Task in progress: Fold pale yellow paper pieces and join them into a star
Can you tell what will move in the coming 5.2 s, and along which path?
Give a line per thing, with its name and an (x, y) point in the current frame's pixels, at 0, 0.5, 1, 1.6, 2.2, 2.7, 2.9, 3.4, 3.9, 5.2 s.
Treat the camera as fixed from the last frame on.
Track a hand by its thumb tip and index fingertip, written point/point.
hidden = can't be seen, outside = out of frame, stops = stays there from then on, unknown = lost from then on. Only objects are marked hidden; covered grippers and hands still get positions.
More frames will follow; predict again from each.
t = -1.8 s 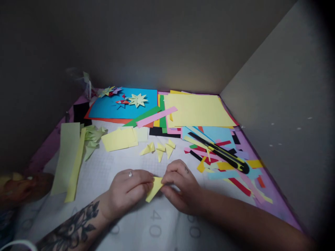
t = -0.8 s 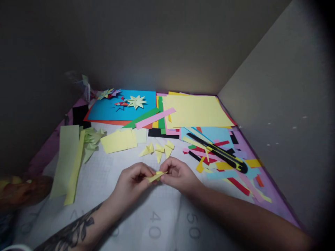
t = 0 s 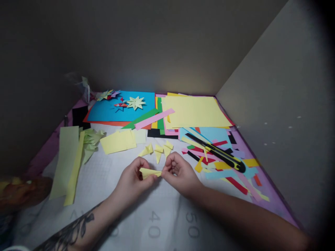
folded pale yellow paper piece: (150, 173) (149, 172) (150, 173) (149, 176) (147, 175) (160, 167) (161, 169) (163, 178) (163, 180) (165, 167)
left hand: (157, 176)/(147, 174) (156, 177)/(147, 172) (158, 181)/(153, 168) (154, 175)/(153, 176) (153, 175)/(152, 169) (155, 174)/(152, 170) (154, 176)/(153, 173) (156, 177)/(155, 181) (156, 180)/(154, 183) (149, 173)/(149, 169)
right hand: (163, 173)/(166, 167) (170, 164)/(171, 162) (164, 174)/(159, 176) (162, 176)/(162, 177) (158, 179)/(158, 171) (156, 175)/(161, 172) (157, 175)/(162, 173) (166, 173)/(160, 178) (165, 177)/(161, 179) (161, 173)/(164, 175)

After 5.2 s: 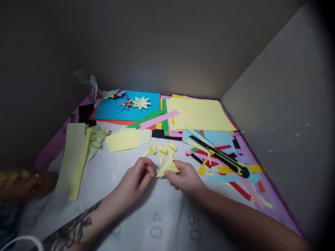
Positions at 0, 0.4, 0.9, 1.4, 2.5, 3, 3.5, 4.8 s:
folded pale yellow paper piece: (169, 168) (168, 169) (166, 169) (167, 172) (163, 164) (164, 165) (163, 165) (160, 178)
left hand: (153, 173)/(153, 169) (155, 179)/(163, 176) (156, 175)/(157, 175) (156, 178)/(155, 180) (155, 169)/(154, 175) (159, 173)/(155, 179) (159, 172)/(158, 176) (152, 175)/(154, 179)
right hand: (164, 174)/(168, 176) (163, 176)/(164, 176) (162, 178)/(165, 178) (161, 179)/(162, 174) (167, 167)/(169, 159) (165, 168)/(171, 173) (161, 171)/(169, 175) (169, 177)/(168, 175)

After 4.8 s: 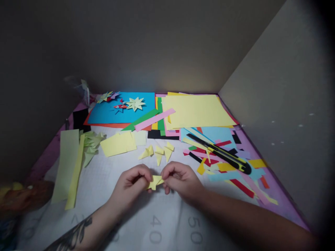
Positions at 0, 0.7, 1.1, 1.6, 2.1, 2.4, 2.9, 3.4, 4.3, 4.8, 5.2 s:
folded pale yellow paper piece: (155, 182) (152, 184) (151, 177) (151, 169) (160, 177) (160, 177) (161, 182) (157, 172) (158, 181) (157, 183) (157, 186)
left hand: (148, 179)/(149, 184) (154, 184)/(149, 184) (157, 184)/(159, 189) (143, 167)/(144, 173) (152, 175)/(155, 173) (154, 178)/(156, 170) (156, 182)/(161, 180) (155, 175)/(151, 177) (150, 181)/(155, 179) (149, 182)/(156, 181) (153, 183)/(159, 183)
right hand: (165, 180)/(164, 179) (163, 180)/(161, 186) (162, 182)/(163, 188) (172, 170)/(173, 177) (167, 173)/(162, 163) (170, 174)/(159, 172) (165, 176)/(162, 178) (163, 173)/(162, 170) (162, 177)/(162, 174) (160, 179)/(159, 179) (163, 182)/(161, 187)

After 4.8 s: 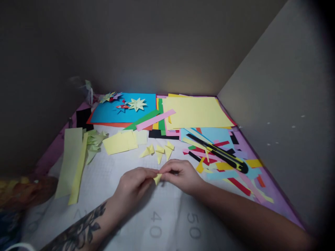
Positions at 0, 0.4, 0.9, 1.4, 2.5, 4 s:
left hand: (150, 178)/(157, 177) (154, 179)/(159, 179) (158, 179)/(162, 180) (161, 180)/(161, 183) (158, 178)/(158, 176) (154, 175)/(153, 174)
right hand: (161, 175)/(159, 175) (164, 178)/(162, 183) (166, 178)/(165, 183) (163, 179)/(165, 183) (165, 174)/(165, 180) (163, 179)/(165, 184)

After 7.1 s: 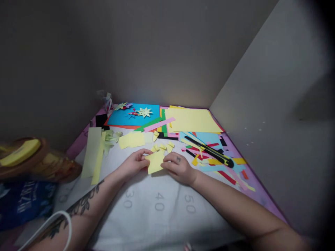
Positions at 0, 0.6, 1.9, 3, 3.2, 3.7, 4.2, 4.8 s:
pale yellow paper square: (155, 162) (157, 174) (160, 169) (161, 171) stops
left hand: (152, 163)/(153, 156) (154, 178)/(154, 169) (156, 176)/(153, 182) (158, 175)/(151, 180) stops
right hand: (166, 167)/(161, 168) (170, 178)/(163, 180) (169, 175)/(171, 177) (170, 171)/(171, 173) (170, 172)/(171, 174) (170, 171)/(172, 173) (171, 170)/(173, 174) (171, 172)/(178, 175)

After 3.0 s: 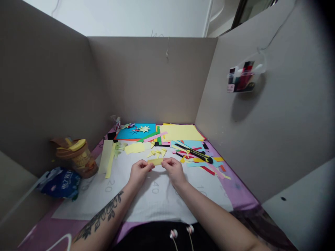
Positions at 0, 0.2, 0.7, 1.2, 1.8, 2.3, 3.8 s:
right hand: (162, 162)/(164, 164) (162, 162)/(164, 165) (163, 162)/(164, 165) (163, 162)/(165, 165) (163, 162)/(168, 165) (163, 162)/(167, 165) (159, 165)/(165, 156)

